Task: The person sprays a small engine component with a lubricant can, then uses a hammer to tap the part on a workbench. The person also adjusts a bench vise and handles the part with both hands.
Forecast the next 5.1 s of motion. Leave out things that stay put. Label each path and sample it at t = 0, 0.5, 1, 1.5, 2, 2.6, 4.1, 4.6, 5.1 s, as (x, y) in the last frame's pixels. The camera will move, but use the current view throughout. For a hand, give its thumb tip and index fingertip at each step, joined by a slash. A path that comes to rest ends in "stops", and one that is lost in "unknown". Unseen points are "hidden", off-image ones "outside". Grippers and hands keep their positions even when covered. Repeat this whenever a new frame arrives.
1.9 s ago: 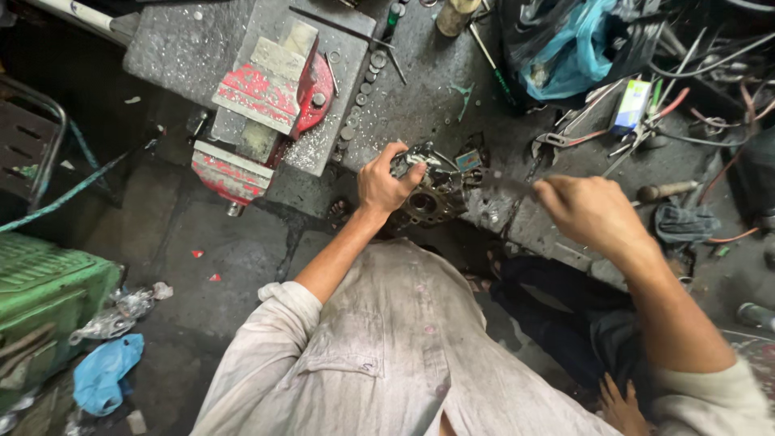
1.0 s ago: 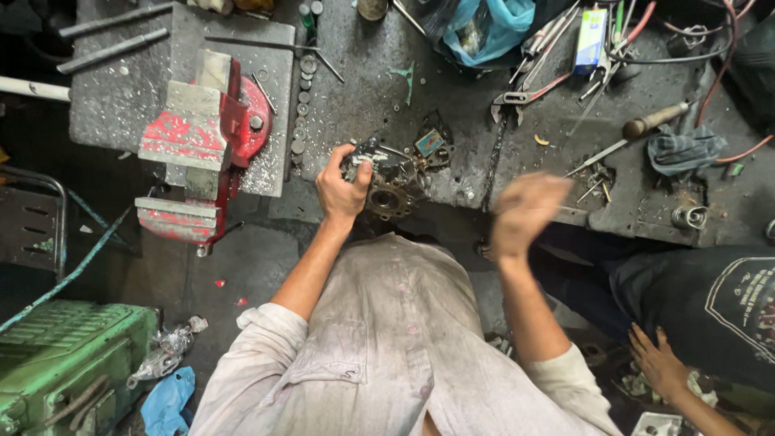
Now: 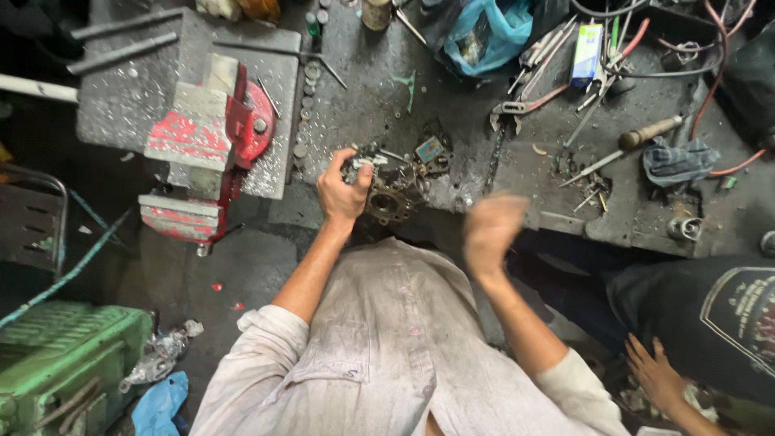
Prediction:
metal engine cylinder head: (386, 188) (385, 191) (385, 191) (374, 169) (371, 157) stops
small hammer: hidden (522, 166) (520, 149) stops
left hand: (370, 164)/(354, 153) (362, 166)/(349, 154) (359, 162)/(346, 150) (354, 126)/(337, 115) (306, 182)/(300, 173) (330, 189)/(331, 179) (240, 329)/(235, 323) (66, 357)/(26, 357) (47, 281)/(17, 266)
right hand: (506, 198)/(497, 202) (488, 189)/(489, 184) (414, 197)/(409, 186) (405, 179)/(400, 170) (438, 198)/(435, 188) (391, 234)/(392, 224) (252, 375)/(254, 364) (160, 369)/(168, 341) (237, 269)/(260, 245)

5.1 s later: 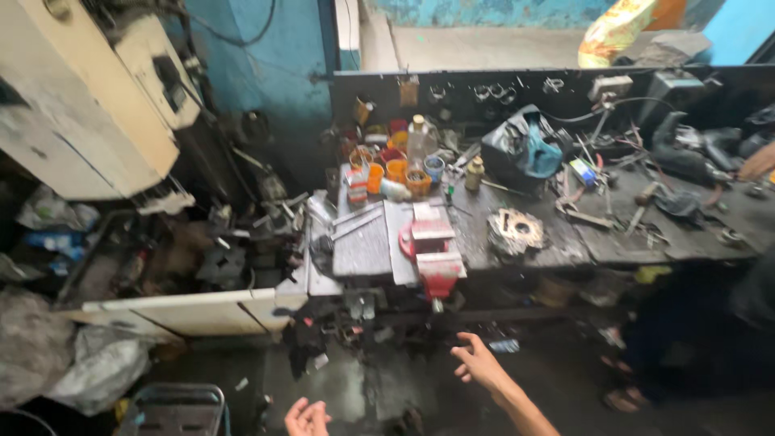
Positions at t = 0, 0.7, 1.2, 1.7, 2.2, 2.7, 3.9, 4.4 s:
steel crank handle of red bench vise: (437, 310) (437, 327) (436, 326) (428, 318) (466, 296) (397, 298) (429, 316) (464, 312)
left hand: (320, 384)/(293, 381) (337, 299)/(329, 291) (332, 291)/(329, 270) (338, 292)/(334, 271) (341, 292)/(339, 273) stops
right hand: (452, 347)/(457, 331) (424, 333)/(428, 341) (419, 336)/(428, 329) (404, 346)/(411, 324) (468, 310)/(468, 294) (377, 321)/(379, 313) (417, 334)/(423, 316) (474, 317)/(479, 307)

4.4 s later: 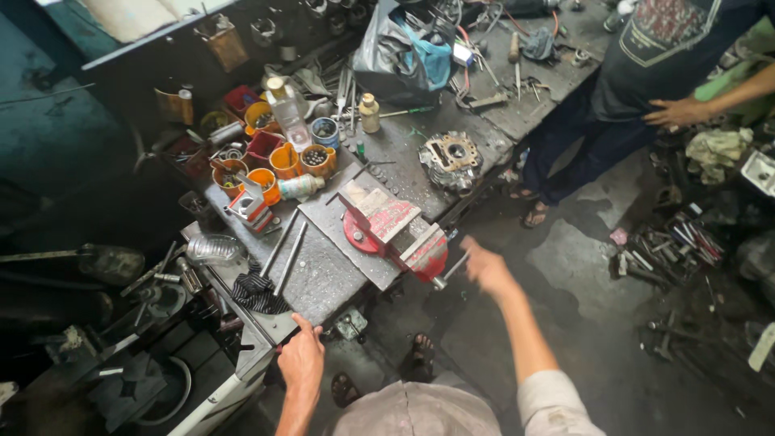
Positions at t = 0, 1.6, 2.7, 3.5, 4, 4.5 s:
steel crank handle of red bench vise: (455, 266) (406, 304) (415, 298) (420, 280) (411, 299) (453, 251)
right hand: (459, 261)/(455, 248) (535, 218)/(527, 207) (410, 324)/(409, 325) (426, 305)/(419, 306) (396, 320)/(390, 315) (487, 233)/(479, 247)

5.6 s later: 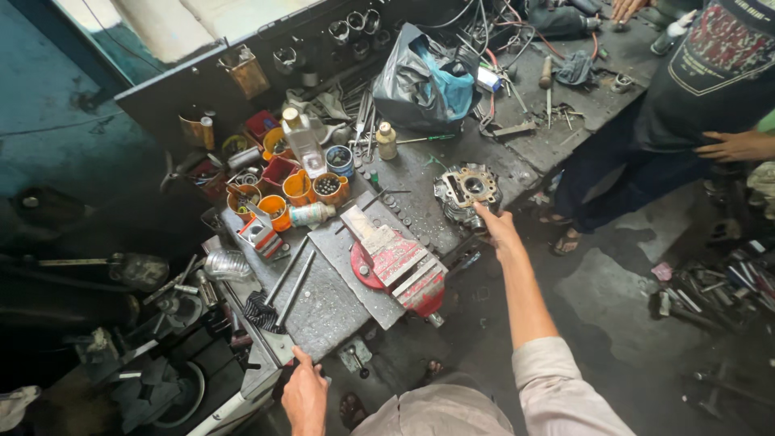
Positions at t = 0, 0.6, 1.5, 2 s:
metal engine cylinder head: (469, 194) (467, 197) (345, 343) (323, 324)
left hand: (319, 371)/(295, 349) (317, 354)/(293, 333) (340, 361)/(349, 332) (304, 326)/(301, 303)
right hand: (474, 198)/(485, 204) (482, 206)/(476, 204) (366, 394)/(372, 338) (363, 392)/(377, 349)

